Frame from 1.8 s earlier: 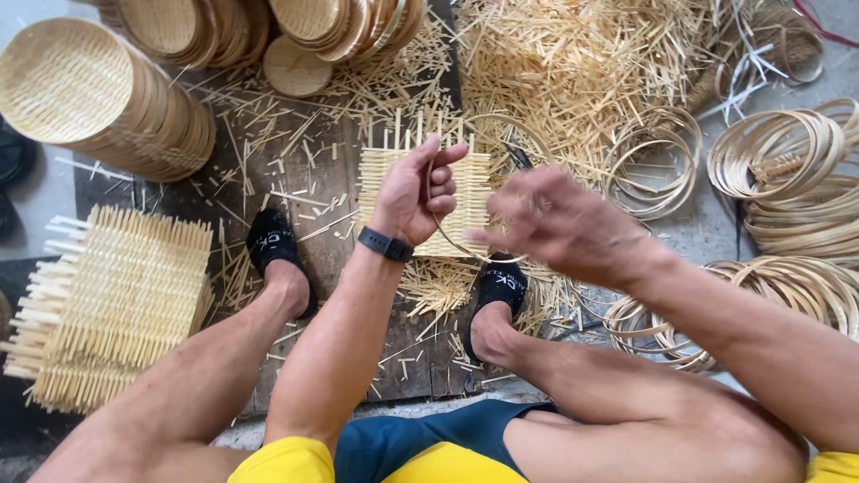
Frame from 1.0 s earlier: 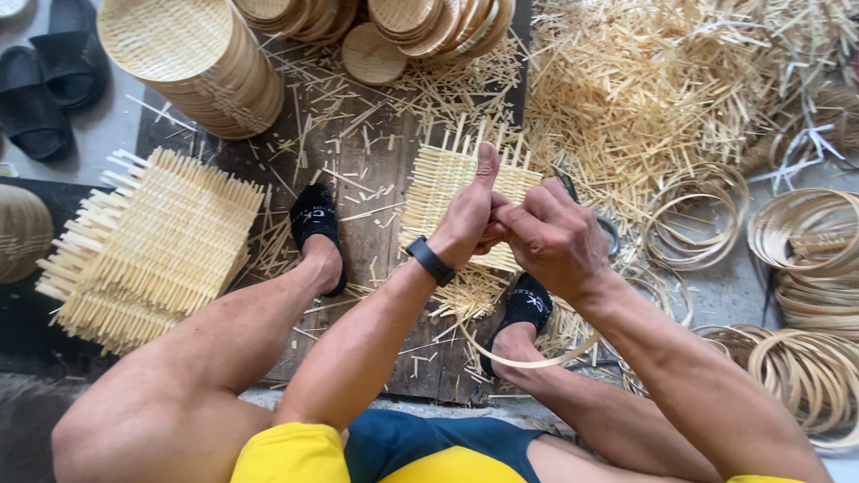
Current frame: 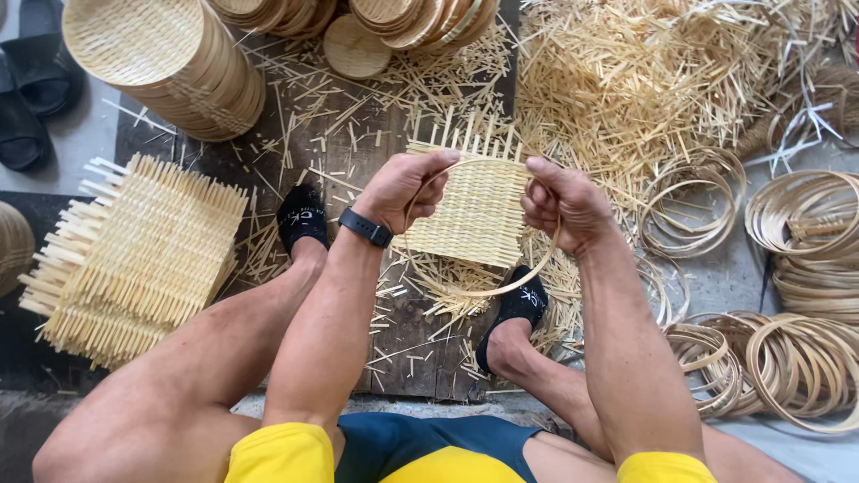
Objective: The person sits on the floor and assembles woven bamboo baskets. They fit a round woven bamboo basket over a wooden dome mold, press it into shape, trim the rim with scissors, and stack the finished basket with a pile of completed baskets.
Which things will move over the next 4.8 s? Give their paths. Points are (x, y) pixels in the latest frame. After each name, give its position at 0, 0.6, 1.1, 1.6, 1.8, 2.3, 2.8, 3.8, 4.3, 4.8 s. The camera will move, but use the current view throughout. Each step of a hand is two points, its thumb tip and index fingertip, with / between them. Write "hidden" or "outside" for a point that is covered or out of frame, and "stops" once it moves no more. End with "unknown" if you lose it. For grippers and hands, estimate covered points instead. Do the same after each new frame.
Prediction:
woven bamboo mat (basket body): (467, 204) (467, 204) (467, 204) (467, 204) (467, 204) (467, 204) (477, 183) (470, 190) (486, 196) (478, 196)
bamboo rim hoop: (481, 225) (467, 205) (460, 211) (455, 212) (456, 212) (459, 211) (468, 210) (462, 211) (470, 203) (458, 209)
left hand: (448, 151)/(433, 176) (426, 169)/(421, 166) (416, 194)/(412, 189) (412, 199)/(405, 193) (413, 199)/(406, 193) (416, 200)/(409, 198) (468, 172)/(468, 157) (461, 155)/(459, 161) (461, 225)/(468, 225) (488, 225)/(454, 177)
right hand: (536, 162)/(547, 196) (522, 197)/(525, 195) (507, 215)/(509, 206) (503, 210)/(504, 206) (502, 211)/(504, 205) (504, 208)/(509, 203) (432, 252)/(432, 203) (493, 155)/(481, 159) (637, 237)/(634, 244) (567, 240)/(587, 222)

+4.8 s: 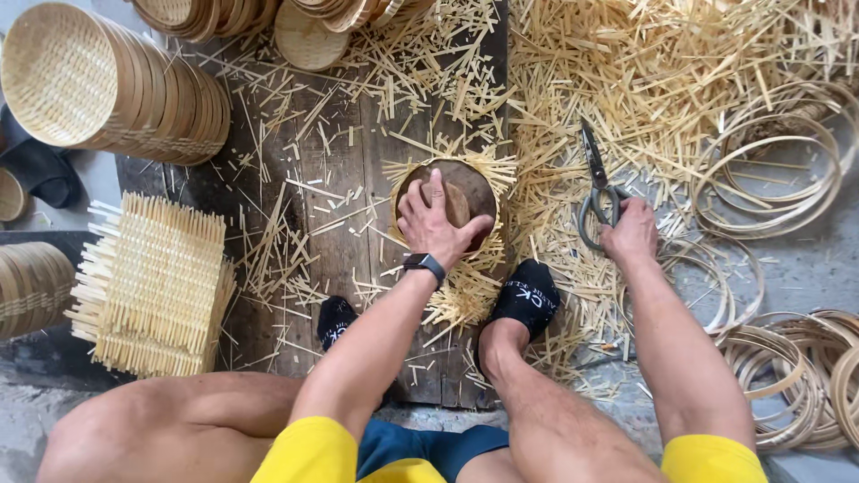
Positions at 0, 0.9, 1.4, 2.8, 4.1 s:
large metal scissors: (599, 188) (520, 236) (533, 215) (521, 200) (526, 187)
left hand: (484, 223)/(437, 170) (468, 238)/(452, 174) (460, 252)/(470, 189) (459, 247)/(459, 185) (464, 239)/(472, 172)
right hand: (598, 223)/(626, 198) (501, 258)/(514, 268) (556, 234)/(573, 223) (549, 213)/(558, 202) (548, 198)/(564, 190)

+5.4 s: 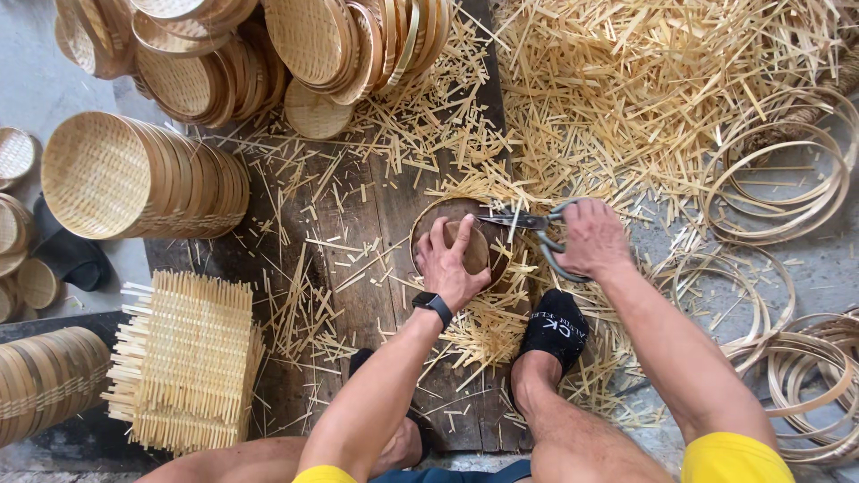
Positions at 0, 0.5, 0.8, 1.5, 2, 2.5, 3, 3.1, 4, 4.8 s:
woven bamboo mat (basket body): (460, 244) hidden hidden hidden hidden hidden hidden hidden (477, 244) (433, 237)
bamboo rim hoop: (460, 244) (464, 254) (470, 253) (467, 261) (468, 260) (492, 276) (486, 272) (485, 272) (478, 247) (433, 237)
round wooden dome mold: (463, 244) (467, 256) (472, 255) (470, 261) (466, 261) (489, 277) (484, 273) (483, 272) (484, 255) (542, 282)
large metal scissors: (534, 224) (530, 229) (538, 227) (525, 227) (601, 212) (600, 205) stops
left hand: (487, 278)/(475, 217) (466, 298)/(492, 243) (487, 292)/(484, 226) (480, 290)/(489, 235) (458, 215)/(444, 209) (495, 222)/(486, 219) (447, 254)/(436, 246) (445, 250)/(434, 246) (444, 272)/(440, 251) (400, 193)/(392, 196)
right hand: (547, 242)/(574, 219) (560, 237)/(573, 224) (556, 246)/(580, 220) (556, 239)/(564, 223) (590, 238)/(638, 224) (520, 254)/(527, 253) (523, 279)/(524, 274) (524, 276)/(526, 276) (523, 271)/(525, 260) (567, 302)/(545, 277)

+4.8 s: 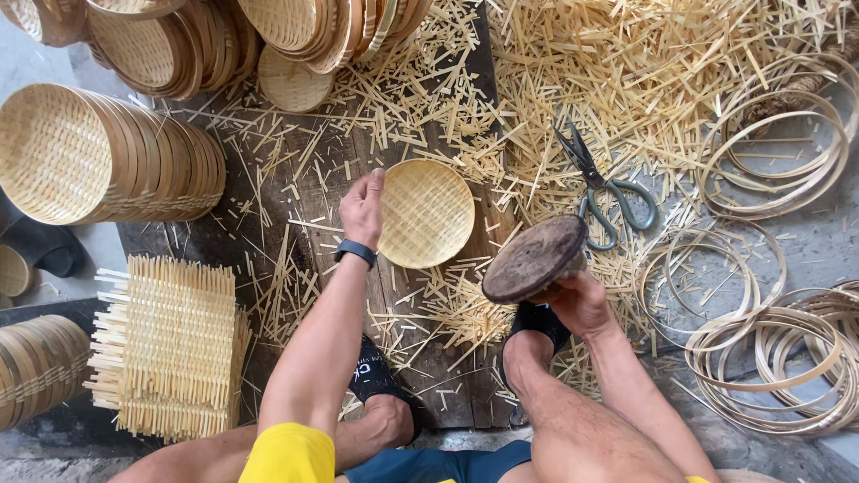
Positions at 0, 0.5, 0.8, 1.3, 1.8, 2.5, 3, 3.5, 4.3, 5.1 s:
woven bamboo mat (basket body): (421, 213) (415, 168) (46, 87) (51, 122) (53, 133) stops
bamboo rim hoop: (421, 213) (415, 168) (46, 87) (51, 122) (53, 133) stops
round wooden dome mold: (534, 259) (520, 271) (523, 260) (525, 255) (494, 225) (456, 209) (456, 215) hidden hidden hidden
woven bamboo mat (basket body): (177, 335) (177, 335) (177, 335) (177, 335) (177, 335) (161, 320) (203, 213) (459, 216) (452, 227) (454, 236)
left hand: (386, 167)/(378, 171) (403, 225)/(424, 208) (125, 125)/(126, 113) (123, 151)/(118, 133) (140, 210)/(78, 170) (238, 321)/(219, 317) (174, 275)/(192, 256) (438, 241)/(411, 208) (440, 276)/(454, 219) (456, 304)/(464, 245)
right hand: (559, 278)/(537, 254) (554, 288)/(531, 259) (562, 272)/(535, 251) (566, 265)/(540, 246) (530, 212)/(506, 203) (500, 230)/(490, 244) (537, 217)/(517, 220) (507, 223)/(510, 204) (502, 240)/(509, 224) (697, 286)/(699, 282)

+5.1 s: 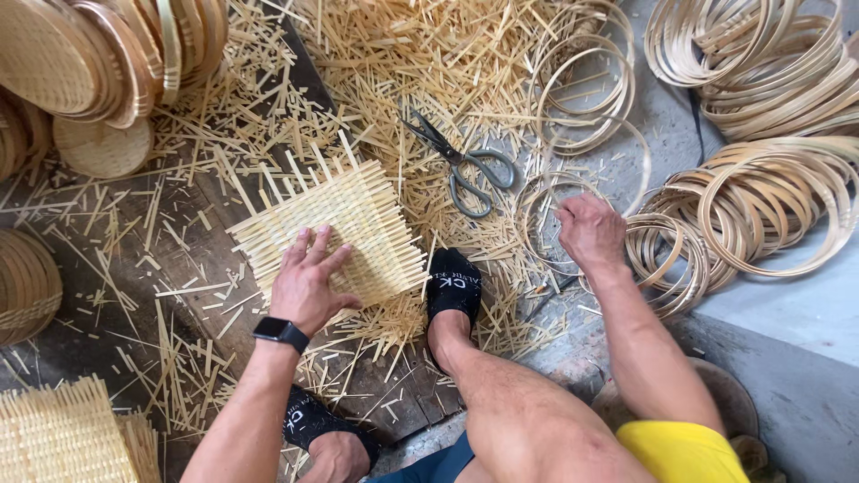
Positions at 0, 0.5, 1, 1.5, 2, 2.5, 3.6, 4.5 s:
bamboo rim hoop: (596, 172) (360, 212) (321, 283) (368, 303) (271, 232) (282, 235) (339, 226) (341, 234)
left hand: (361, 303)/(349, 244) (295, 217)/(311, 199) (216, 215)/(230, 198) (194, 194)/(258, 251) (128, 220)/(156, 239) (151, 214)/(189, 240) (288, 242)/(278, 238) (289, 252)/(278, 249)
right hand: (558, 212)/(558, 208) (420, 236)/(417, 188) (241, 214)/(239, 197) (265, 254)/(262, 253) (317, 121)/(318, 164) (340, 142)/(332, 180) (386, 196)/(388, 185) (381, 203)/(383, 191)

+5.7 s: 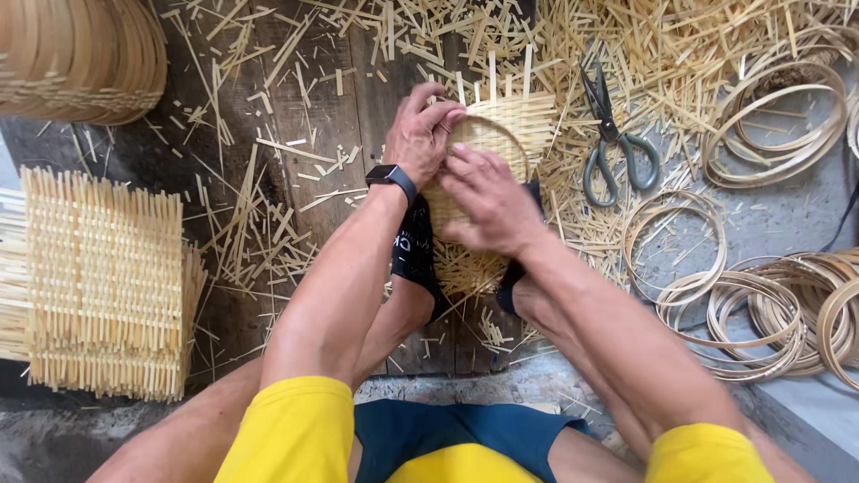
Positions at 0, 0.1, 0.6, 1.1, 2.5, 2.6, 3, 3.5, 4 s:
round wooden dome mold: hidden hidden hidden (472, 150) (481, 170) (482, 172) (478, 178) (470, 175) (469, 181)
large metal scissors: (611, 136) (611, 136) (611, 136) (611, 136) (563, 179) (552, 169) (547, 163) (534, 157) (547, 151)
woven bamboo mat (basket body): (486, 150) (468, 175) (471, 179) (480, 164) (487, 169) (489, 171) (487, 176) (480, 175) (478, 181)
left hand: (463, 111)/(462, 105) (460, 112)/(458, 103) (457, 99)/(450, 111) (465, 199)/(485, 189) (513, 196)/(474, 138) (513, 201)/(481, 139) (494, 219)/(496, 148) (495, 209)/(478, 143) (479, 230)/(496, 165)
right hand: (453, 217)/(444, 164) (458, 153)/(461, 110) (497, 81)/(485, 87) (691, 198)/(691, 190) (561, 195)/(592, 185) (553, 193)/(589, 173) (557, 186)/(589, 167) (568, 177)/(581, 162) (568, 159)/(584, 164)

